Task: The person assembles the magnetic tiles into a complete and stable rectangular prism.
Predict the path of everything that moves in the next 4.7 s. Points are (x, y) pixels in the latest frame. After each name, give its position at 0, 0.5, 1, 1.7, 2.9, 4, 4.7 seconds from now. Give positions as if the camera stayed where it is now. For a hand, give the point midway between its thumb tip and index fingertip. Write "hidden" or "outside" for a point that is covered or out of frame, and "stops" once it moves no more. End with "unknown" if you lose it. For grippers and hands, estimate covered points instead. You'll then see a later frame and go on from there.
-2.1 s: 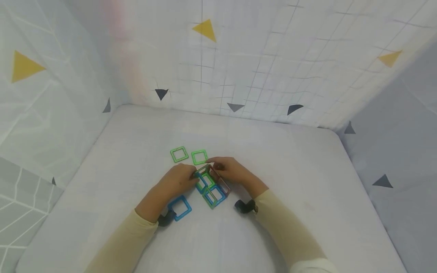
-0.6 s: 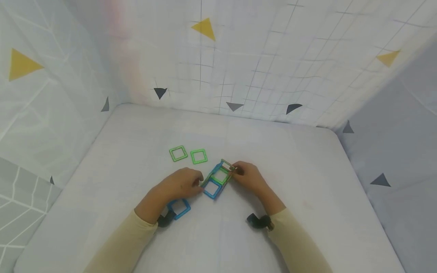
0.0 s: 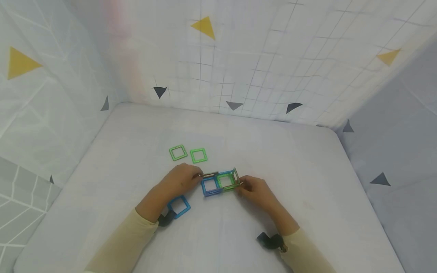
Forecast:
blue square magnetic tile: (178, 206) (178, 206) (178, 206) (183, 207) (188, 187) (197, 179) (201, 181)
left hand: (207, 178) (209, 176) (197, 186) (191, 202) (199, 186) (204, 178) (206, 180)

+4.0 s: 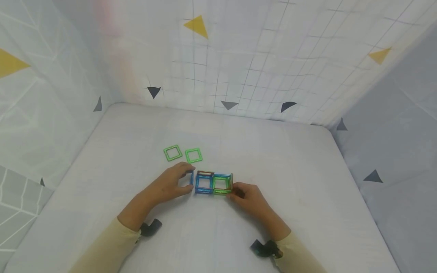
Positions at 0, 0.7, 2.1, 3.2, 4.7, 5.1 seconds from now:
left hand: (199, 178) (201, 180) (183, 165) (176, 150) (178, 152) (185, 152)

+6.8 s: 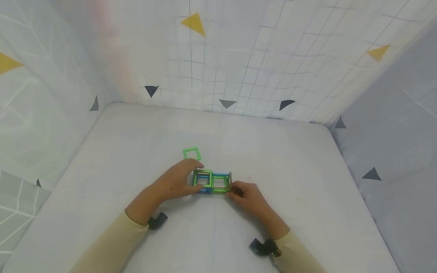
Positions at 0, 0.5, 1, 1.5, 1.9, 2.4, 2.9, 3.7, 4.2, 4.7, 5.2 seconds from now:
bright green square magnetic tile: (192, 154) (192, 154) (192, 154) (192, 154) (192, 155) (192, 154) (201, 156) (215, 171) (221, 177) stops
left hand: (208, 177) (196, 155) (196, 152) (197, 154) (196, 154) (197, 154) (206, 157) (219, 172) (226, 178) stops

